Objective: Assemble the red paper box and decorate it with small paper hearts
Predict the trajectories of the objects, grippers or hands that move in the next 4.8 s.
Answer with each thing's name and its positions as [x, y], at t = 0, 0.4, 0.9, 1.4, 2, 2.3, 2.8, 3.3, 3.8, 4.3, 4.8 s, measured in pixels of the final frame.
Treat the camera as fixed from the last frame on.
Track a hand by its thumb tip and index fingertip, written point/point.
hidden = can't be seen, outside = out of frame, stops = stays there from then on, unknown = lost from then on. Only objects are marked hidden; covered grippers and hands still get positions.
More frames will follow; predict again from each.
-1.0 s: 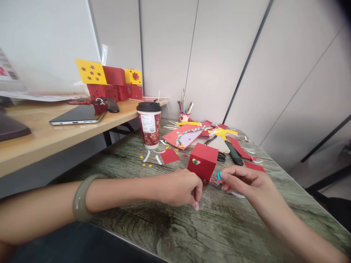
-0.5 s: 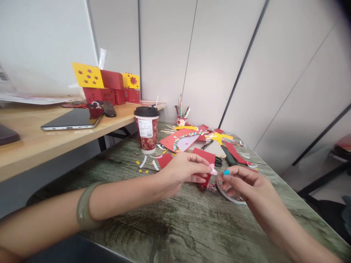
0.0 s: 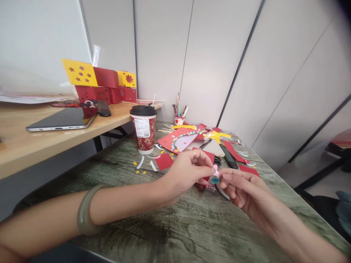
small pink paper heart: [216, 172] [216, 175] [219, 177] [220, 179] [219, 178] [221, 178] [225, 177] [225, 174] [221, 174] [219, 179] [219, 183]
small blue paper heart: [216, 180] [213, 201] stops
left hand: [220, 171]/[214, 168] [219, 174]/[217, 173] [216, 175]/[218, 177] [218, 179]/[220, 184] [215, 177]/[221, 185] [216, 177]/[223, 185] [219, 175]/[222, 179] [224, 179]/[226, 179] [222, 179]/[224, 184] [215, 184]/[221, 188] [216, 187]/[221, 190]
right hand: [222, 176]/[217, 174] [218, 176]/[216, 181] [220, 178]/[221, 185] [219, 181]/[218, 184] [221, 184]/[219, 187] [221, 181]/[223, 187] [225, 179]/[226, 183] [226, 178]/[227, 184] [231, 186]/[227, 180] [226, 189]/[217, 187] [224, 189]/[218, 191]

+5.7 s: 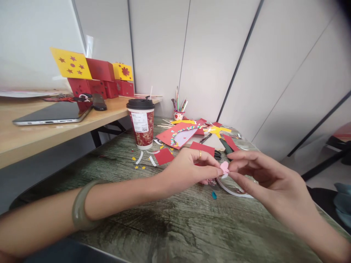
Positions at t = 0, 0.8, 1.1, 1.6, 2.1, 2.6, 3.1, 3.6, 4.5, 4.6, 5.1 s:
small pink paper heart: [224, 168] [222, 160] [222, 158] [228, 167] [228, 168] [225, 169] [223, 170] [221, 168] [212, 160] [214, 163] [227, 176]
small blue paper heart: [214, 195] [214, 195] [214, 195] [214, 195] [214, 195] [214, 195] [214, 195] [214, 195] [218, 179] [224, 177] [225, 171]
left hand: [225, 172]/[222, 174] [223, 164]/[227, 159] [223, 161]/[225, 155] [230, 168]/[230, 163] [230, 170]/[227, 169] [227, 166]/[226, 171] [223, 169]/[223, 170] [222, 171]/[219, 172] [215, 162]/[211, 162] [218, 164]/[212, 166] [231, 180]/[228, 177]
right hand: [231, 174]/[229, 161] [219, 177]/[219, 170] [235, 171]/[228, 162] [234, 175]/[232, 169] [231, 170]/[231, 168] [229, 172]/[228, 171] [227, 174]/[222, 171] [221, 173]/[220, 169] [227, 180]/[220, 180] [236, 181]/[226, 176] [251, 197]/[226, 176]

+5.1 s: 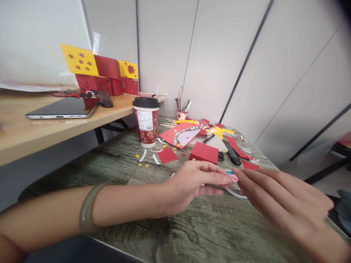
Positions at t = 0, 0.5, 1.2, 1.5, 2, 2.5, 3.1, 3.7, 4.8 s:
small pink paper heart: [234, 178] [243, 199] [242, 191] [240, 189] [230, 172] [228, 167] [233, 169] hidden hidden
small blue paper heart: [230, 172] [233, 177] [238, 184] [238, 184] [239, 172] [234, 175] [236, 172] [234, 174] [239, 177]
left hand: [237, 182]/[234, 179] [247, 205]/[242, 199] [241, 195]/[238, 190] [236, 193]/[238, 194] [229, 174]/[226, 177] [222, 171]/[227, 173] [228, 171]/[226, 173] [232, 176]/[231, 175] [234, 181]/[238, 183]
right hand: [256, 199]/[232, 178] [262, 209]/[236, 191] [252, 185]/[240, 177] [243, 185]/[238, 182] [241, 170]/[243, 178] [235, 173]/[237, 182] [237, 176]/[237, 179] [232, 175]/[233, 178] [236, 176]/[237, 185]

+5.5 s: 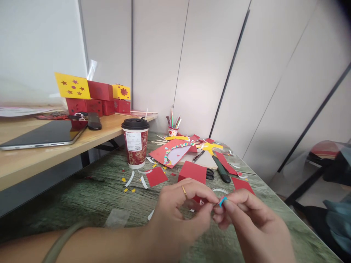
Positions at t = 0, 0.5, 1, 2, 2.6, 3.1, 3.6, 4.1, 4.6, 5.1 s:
small pink paper heart: hidden [217, 205] [221, 205] [211, 190] [215, 193] [218, 196] hidden hidden hidden hidden
small blue paper heart: [223, 202] [221, 204] [219, 200] [216, 192] [216, 198] [218, 193] [199, 224] [196, 225] hidden hidden
red and lilac pouch with colorful trim: [172, 153] [172, 153] [172, 153] [172, 153] [172, 153] [172, 153] [172, 153] [175, 151] [171, 152] [165, 149]
left hand: [212, 206]/[220, 205] [220, 212]/[219, 209] [219, 207]/[220, 208] [210, 189]/[211, 194] [214, 196]/[220, 206] [196, 169]/[194, 178] [180, 155]/[182, 155] [167, 156]/[174, 157] [162, 164]/[168, 160] [159, 167]/[170, 164]
right hand: [220, 201]/[222, 212] [217, 203]/[221, 211] [228, 209]/[226, 200] [227, 192]/[217, 190] [217, 202]/[213, 196] [215, 201]/[216, 205] [204, 223]/[199, 228] [199, 224]/[193, 222] [183, 154]/[183, 158] [172, 162]/[172, 159]

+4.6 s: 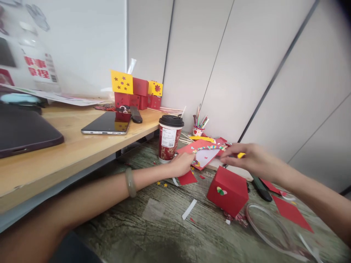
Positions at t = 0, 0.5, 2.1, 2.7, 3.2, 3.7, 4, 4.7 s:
small blue paper heart: hidden hidden hidden hidden [296, 196] [283, 188] [268, 185] [275, 188]
small yellow paper heart: hidden hidden [200, 154] [271, 180] [284, 189] [280, 197] [270, 205] [279, 204]
red and lilac pouch with colorful trim: [202, 153] [195, 149] hidden [219, 155] stops
right hand: [222, 160]/[221, 164] [200, 164]/[200, 161] [203, 152]/[203, 155] [273, 185]/[267, 186] [286, 196]/[278, 192] [286, 200]/[280, 199] [276, 208]/[272, 208] [281, 205]/[283, 209]

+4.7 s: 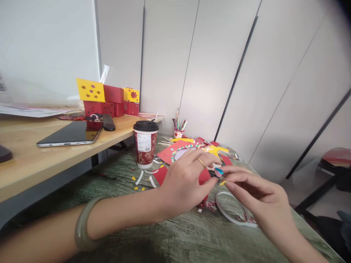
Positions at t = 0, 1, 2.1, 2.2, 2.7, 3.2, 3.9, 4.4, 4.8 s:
small pink paper heart: [218, 173] [219, 170] [232, 190] [232, 192] [220, 175] [216, 173] hidden hidden hidden
small yellow paper heart: [223, 183] [227, 172] [235, 185] [233, 184] [233, 172] [227, 175] [221, 180] stops
left hand: [216, 176]/[221, 166] [223, 170]/[221, 171] [229, 187]/[232, 189] [231, 188]/[233, 189] [226, 179]/[222, 171] [221, 172]/[218, 169] [218, 178]/[223, 175] [220, 179]/[225, 176] [218, 180]/[225, 179]
right hand: [225, 183]/[224, 186] [229, 174]/[226, 171] [231, 184]/[231, 183] [233, 180]/[233, 184] [236, 173]/[236, 167] [230, 177]/[230, 173] [229, 181]/[243, 178] [229, 182]/[243, 181] [229, 181]/[242, 182]

